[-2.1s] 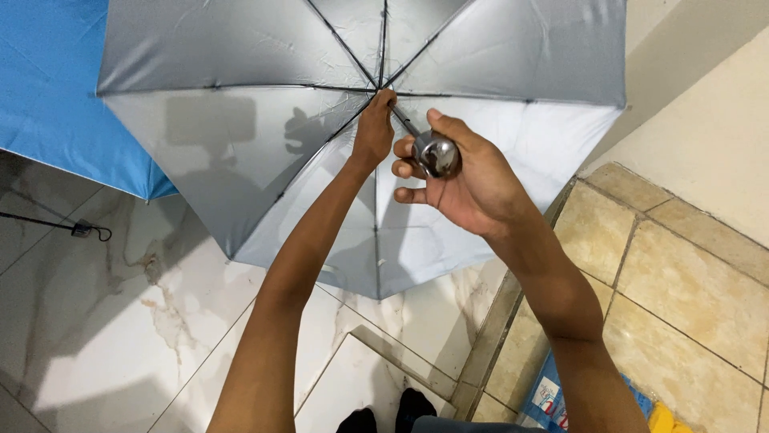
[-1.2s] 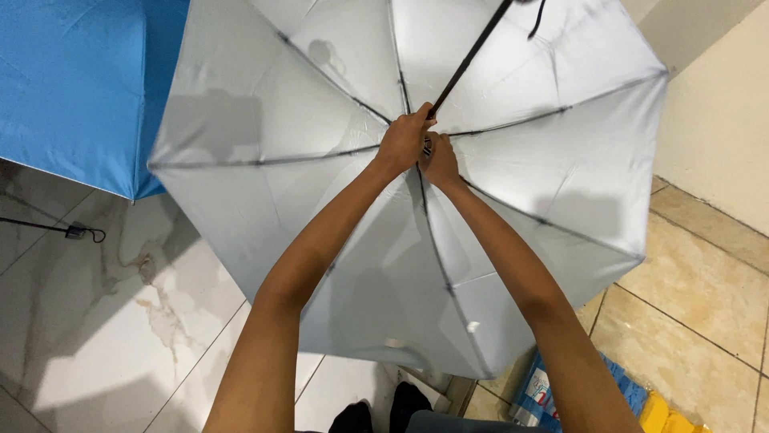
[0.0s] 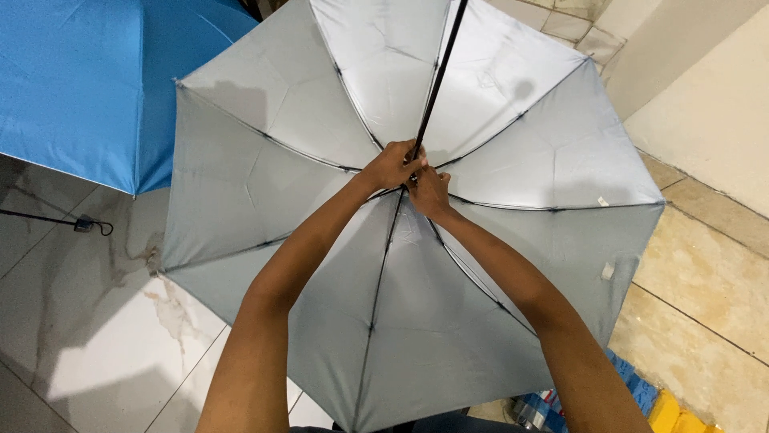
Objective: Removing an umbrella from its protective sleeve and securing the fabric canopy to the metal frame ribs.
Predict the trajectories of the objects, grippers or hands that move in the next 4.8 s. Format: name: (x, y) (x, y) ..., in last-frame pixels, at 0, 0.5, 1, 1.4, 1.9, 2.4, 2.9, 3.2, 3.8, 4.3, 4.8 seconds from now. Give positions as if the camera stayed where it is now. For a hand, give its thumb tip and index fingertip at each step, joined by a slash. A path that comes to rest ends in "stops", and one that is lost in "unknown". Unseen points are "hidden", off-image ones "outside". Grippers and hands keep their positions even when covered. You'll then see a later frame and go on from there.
blue folding umbrella with silver lining: (406, 183) (396, 199) (398, 194) (391, 198) (395, 193) (389, 210) (351, 214) (285, 233) (201, 321) (187, 324) (167, 328)
left hand: (427, 159)/(421, 160) (426, 147)/(414, 171) (429, 141)/(423, 152) (438, 141)/(430, 153) (446, 145)/(456, 142) (421, 149)/(428, 143) (344, 152)/(349, 139) (273, 176)/(280, 160) (149, 277)/(156, 259) (134, 299)/(99, 272) (146, 297)/(130, 268)
right hand: (410, 184)/(409, 171) (409, 189)/(406, 177) (412, 175)/(413, 152) (410, 167)/(417, 150) (407, 169)/(419, 150) (389, 163)/(395, 157) (325, 165)/(333, 156) (259, 187)/(266, 179) (144, 291)/(149, 285) (111, 300)/(137, 294) (103, 309)/(116, 296)

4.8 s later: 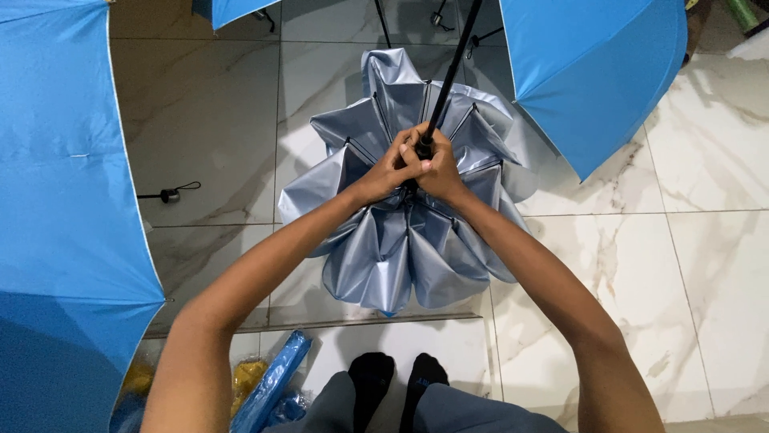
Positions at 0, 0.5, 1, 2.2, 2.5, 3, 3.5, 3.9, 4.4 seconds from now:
blue folding umbrella with silver lining: (406, 196) (387, 198) (390, 194) (370, 209) stops
left hand: (424, 166)/(423, 134) (413, 192)/(416, 151) (397, 176)/(403, 154) (371, 199)/(374, 186) (376, 191)/(378, 181) stops
right hand: (402, 146)/(413, 146) (391, 153)/(396, 155) (388, 179)/(395, 148) (426, 219)/(427, 218) (421, 228)/(419, 200) (400, 258)/(400, 249) (440, 228)/(441, 223) (421, 243)/(419, 218) (412, 242)/(414, 240)

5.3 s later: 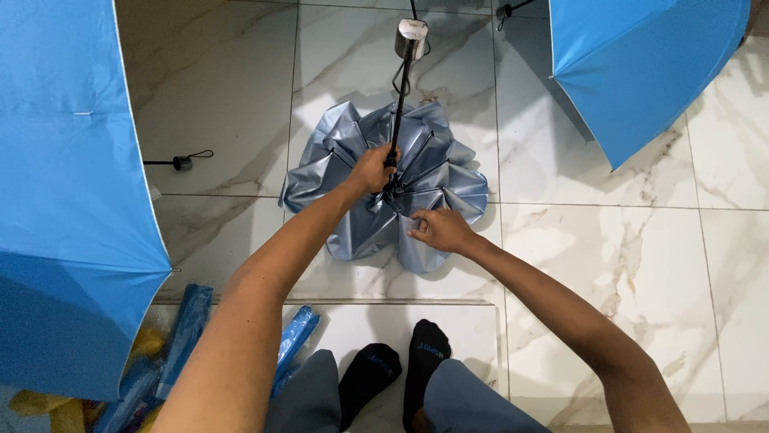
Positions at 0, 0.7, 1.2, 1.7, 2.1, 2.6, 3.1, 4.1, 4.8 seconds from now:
left hand: (393, 170)/(396, 157) (389, 174)/(394, 159) (394, 174)/(395, 155) (392, 173)/(394, 150) (393, 173)/(393, 151) (395, 173)/(397, 149) (397, 172)/(400, 141) (403, 168)/(404, 149) (413, 173)/(409, 152)
right hand: (411, 235)/(415, 220) (439, 219)/(439, 197) (414, 234)/(416, 228) (437, 214)/(436, 216) (425, 224)/(438, 223) (438, 218)/(436, 210) (420, 226)/(424, 206) (453, 217)/(454, 214) (409, 232)/(414, 219)

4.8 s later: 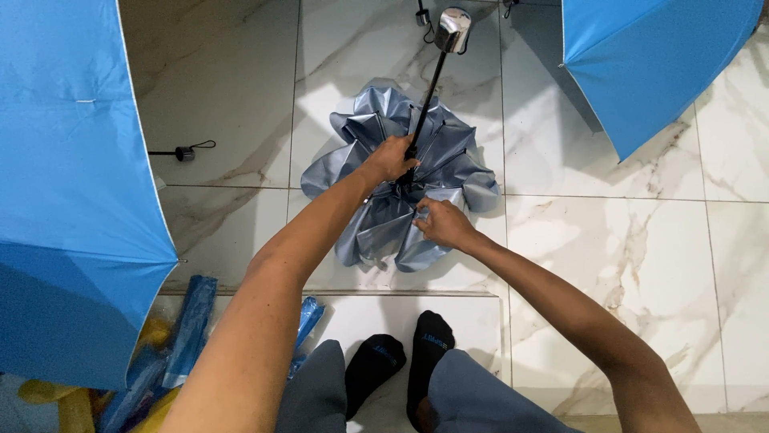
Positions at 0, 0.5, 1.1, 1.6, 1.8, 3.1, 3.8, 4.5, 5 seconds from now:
blue folding umbrella with silver lining: (404, 180) (402, 182) (407, 180) (406, 178) (405, 180) (402, 168) stops
left hand: (417, 164)/(414, 143) (409, 167)/(411, 159) (414, 163)/(413, 149) (408, 162)/(409, 145) (408, 161)/(408, 145) (422, 179)/(423, 171) (408, 162)/(408, 159) (400, 153)/(399, 152) (402, 153)/(400, 150)
right hand: (413, 224)/(418, 211) (433, 217)/(432, 212) (426, 212)/(430, 191) (426, 206)/(428, 198) (431, 215)/(435, 200) (415, 196)/(425, 186) (448, 209)/(444, 203) (476, 196)/(474, 192) (461, 200)/(459, 191)

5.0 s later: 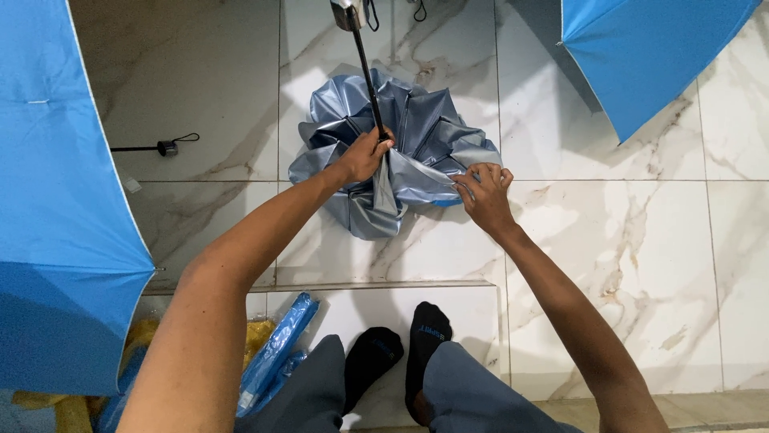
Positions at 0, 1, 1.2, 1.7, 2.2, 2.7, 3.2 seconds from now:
left hand: (393, 141)/(391, 138) (395, 140)/(393, 139) (394, 140)/(393, 139) (398, 145)/(398, 143) (398, 144)/(397, 141) (403, 149)/(402, 146) (417, 161)/(415, 155)
right hand: (455, 188)/(453, 179) (453, 186)/(454, 181) (457, 185)/(460, 179) (453, 189)/(455, 186) (447, 198)/(450, 196) (457, 171)/(461, 164) (425, 174)/(428, 152)

